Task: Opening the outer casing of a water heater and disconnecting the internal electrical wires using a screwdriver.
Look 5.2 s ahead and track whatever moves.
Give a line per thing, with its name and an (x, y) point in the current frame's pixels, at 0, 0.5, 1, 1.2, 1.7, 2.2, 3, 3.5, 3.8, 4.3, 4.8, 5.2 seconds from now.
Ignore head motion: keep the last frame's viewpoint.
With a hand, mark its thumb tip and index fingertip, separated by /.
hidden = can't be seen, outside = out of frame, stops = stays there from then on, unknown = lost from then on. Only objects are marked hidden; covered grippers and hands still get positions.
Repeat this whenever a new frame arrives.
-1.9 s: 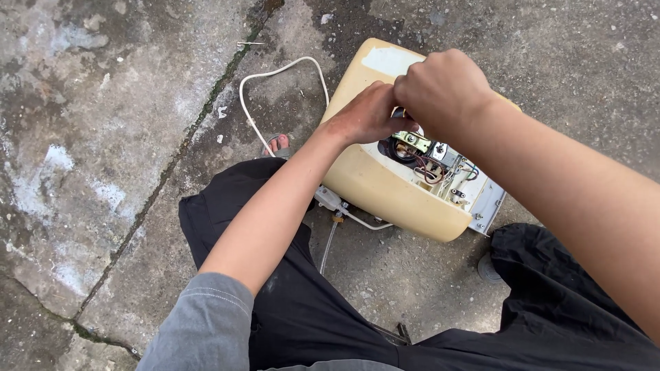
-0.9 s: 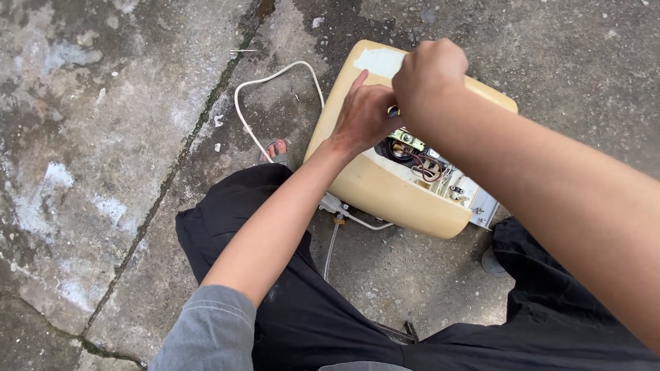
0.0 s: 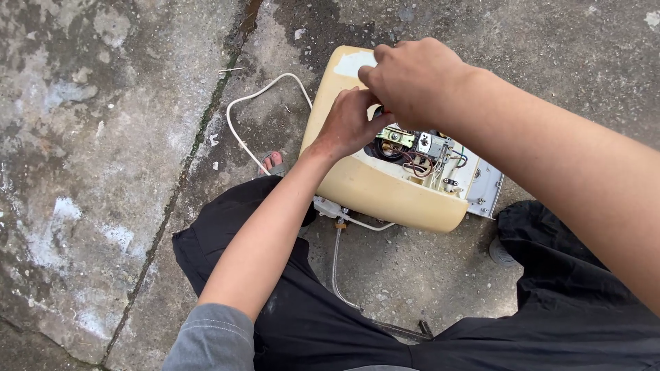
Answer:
orange and blue screwdriver: hidden hidden (389, 95) (392, 85) (388, 89) (379, 88) (344, 94) (343, 91) (345, 91) (339, 93) (348, 97) (348, 88)
small metal screw: hidden hidden hidden hidden hidden hidden (386, 139) (387, 138) (390, 136) (413, 130) (437, 119) (443, 108)
left hand: (391, 120)/(386, 115) (391, 117)/(387, 105) (389, 111)/(390, 94) (397, 112)/(380, 102) (393, 113)/(385, 108) (392, 107)/(379, 103) (372, 93)/(351, 108) (372, 93)/(350, 109) (374, 90)/(355, 107) (360, 81)/(351, 101) (346, 78)/(353, 99) (343, 80)/(350, 82)
right hand: (402, 106)/(386, 84) (399, 100)/(380, 94) (408, 94)/(388, 80) (387, 104)/(399, 65) (403, 111)/(386, 78) (409, 112)/(392, 62) (382, 139)/(390, 139) (384, 138)/(388, 139) (387, 140)/(392, 139) (413, 139)/(420, 129) (437, 127)/(445, 113) (447, 114)/(451, 108)

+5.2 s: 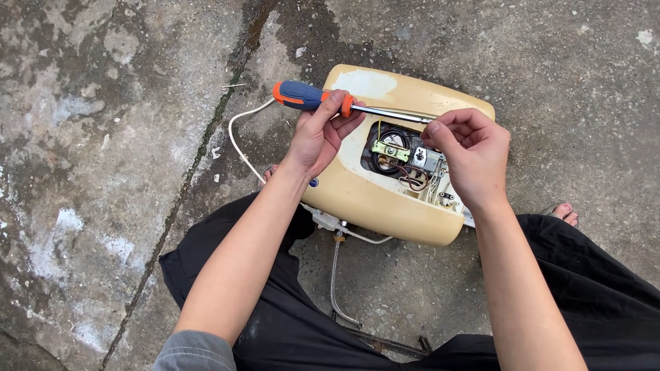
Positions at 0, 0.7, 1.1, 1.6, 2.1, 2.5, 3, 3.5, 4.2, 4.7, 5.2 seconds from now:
orange and blue screwdriver: (340, 103) (337, 107) (295, 107) (302, 110) (305, 110) (307, 110) (350, 127) (399, 160) (418, 186) stops
small metal screw: (429, 122) (413, 126) hidden hidden hidden hidden hidden (432, 167) (451, 197) (447, 199) (445, 198)
left hand: (335, 96)/(343, 97) (331, 87)/(338, 105) (296, 86)/(302, 92) (308, 90)/(310, 98) (312, 92)/(313, 100) (316, 94)/(315, 102) (371, 128)/(369, 132) (422, 162)/(422, 170) (438, 198)/(434, 201) stops
right hand: (433, 127)/(437, 121) (421, 133)/(419, 121) (419, 149)/(415, 141) (402, 143)/(401, 142) (406, 139)/(408, 134) (400, 135)/(408, 147) (409, 134)/(408, 138) (443, 165)/(444, 169) (457, 204)/(459, 191) (456, 199)/(455, 191) (448, 204)/(450, 195)

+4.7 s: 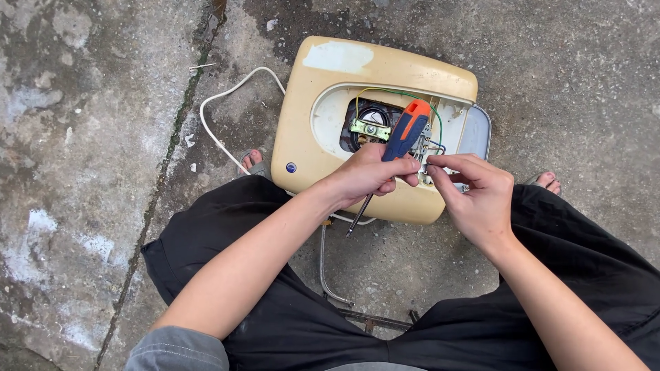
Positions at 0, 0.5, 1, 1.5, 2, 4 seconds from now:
orange and blue screwdriver: (392, 153) (395, 152) (397, 151) (392, 150) (335, 123) (301, 87)
left hand: (413, 165)/(411, 170) (413, 164)/(412, 168) (418, 167)/(412, 174) (410, 167)/(411, 168) (356, 130)/(359, 130) (307, 71)/(324, 95)
right hand: (433, 166)/(431, 159) (425, 172)/(427, 163) (424, 177)/(430, 168) (417, 182)/(424, 171) (467, 168)/(473, 158) (466, 353)/(471, 355)

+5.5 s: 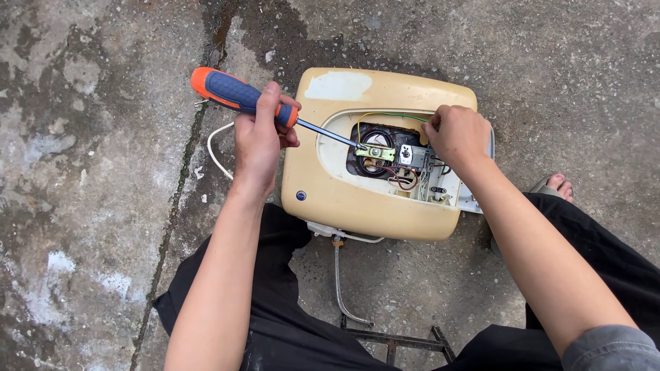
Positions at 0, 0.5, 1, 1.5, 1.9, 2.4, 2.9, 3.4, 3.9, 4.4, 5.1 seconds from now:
orange and blue screwdriver: (270, 107) (270, 108) (277, 104) (300, 117) (303, 120) (314, 124) (319, 121) (327, 122) (335, 130) (346, 130) (410, 161)
green and yellow ground wire: (412, 116) (443, 82) (473, 127) stops
left hand: (271, 87)/(297, 109) (272, 87)/(295, 109) (281, 83)/(302, 106) (306, 100)/(320, 122) (314, 103)/(324, 123) (323, 108)/(331, 126) (331, 110)/(337, 127) (354, 123)/(345, 126) (357, 133)/(345, 130) (374, 133)/(371, 133) (429, 171)/(422, 165)
right hand: (432, 128)/(439, 128) (451, 115)/(458, 130) (498, 168)/(503, 176) (470, 201)/(472, 191) (469, 182)/(467, 169) (473, 167)/(457, 148) (459, 183)/(464, 173) (425, 184)/(426, 170) (404, 218)/(404, 191) (405, 246)/(400, 200) (430, 240)/(421, 204)

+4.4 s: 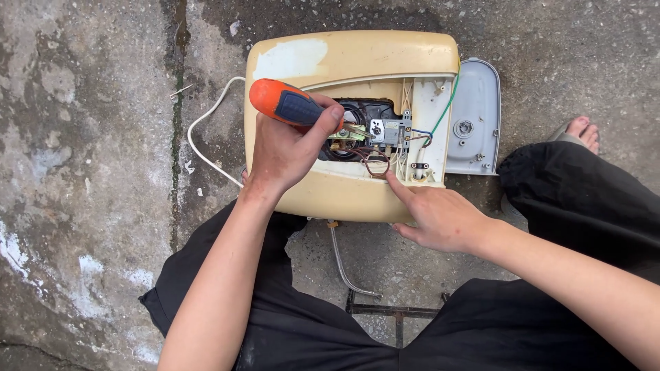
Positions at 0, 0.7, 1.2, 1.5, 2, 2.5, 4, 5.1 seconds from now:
orange and blue screwdriver: (306, 113) (387, 136) (421, 144) (432, 135) (460, 165) (428, 139) (429, 131) (420, 137)
left hand: (337, 111)/(338, 111) (409, 146)/(402, 139) (436, 157)/(406, 155) (430, 150)/(412, 134) (401, 169)/(415, 147) (425, 162)/(423, 148) (428, 159)/(430, 130) (437, 160)/(410, 134)
right hand: (402, 225)/(396, 174) (429, 216)/(420, 176) (465, 163)/(446, 108) (399, 149)/(409, 142) (436, 150)/(465, 175) (420, 110)/(442, 110) (416, 140)/(429, 107) (407, 153)/(417, 111)

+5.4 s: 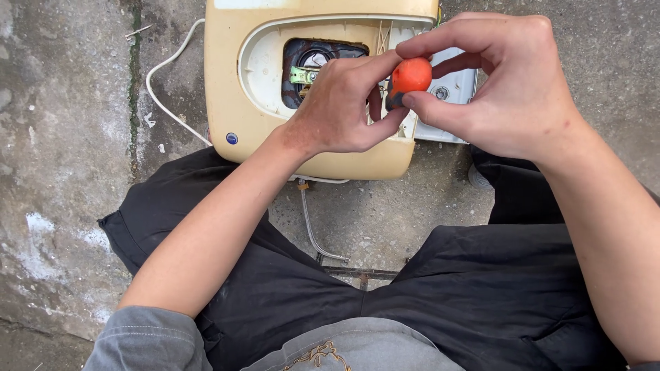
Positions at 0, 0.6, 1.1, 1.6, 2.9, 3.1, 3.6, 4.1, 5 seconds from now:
orange and blue screwdriver: (405, 85) (416, 84) (415, 85) (405, 97) (412, 93) (415, 86) (409, 99) (409, 112) (398, 117)
left hand: (400, 112)/(413, 75) (403, 112)/(417, 74) (401, 115)/(427, 69) (401, 121)/(417, 83) (404, 115)/(398, 93) (414, 110)/(394, 86) (412, 118)/(410, 81) (416, 133)/(405, 100) (391, 130)/(393, 111)
right hand: (419, 99)/(405, 50) (425, 99)/(415, 55) (414, 103)/(425, 28) (411, 111)/(406, 69) (432, 112)/(402, 54) (402, 101)/(414, 52) (402, 117)/(411, 70) (393, 132)/(404, 83) (414, 140)/(386, 98)

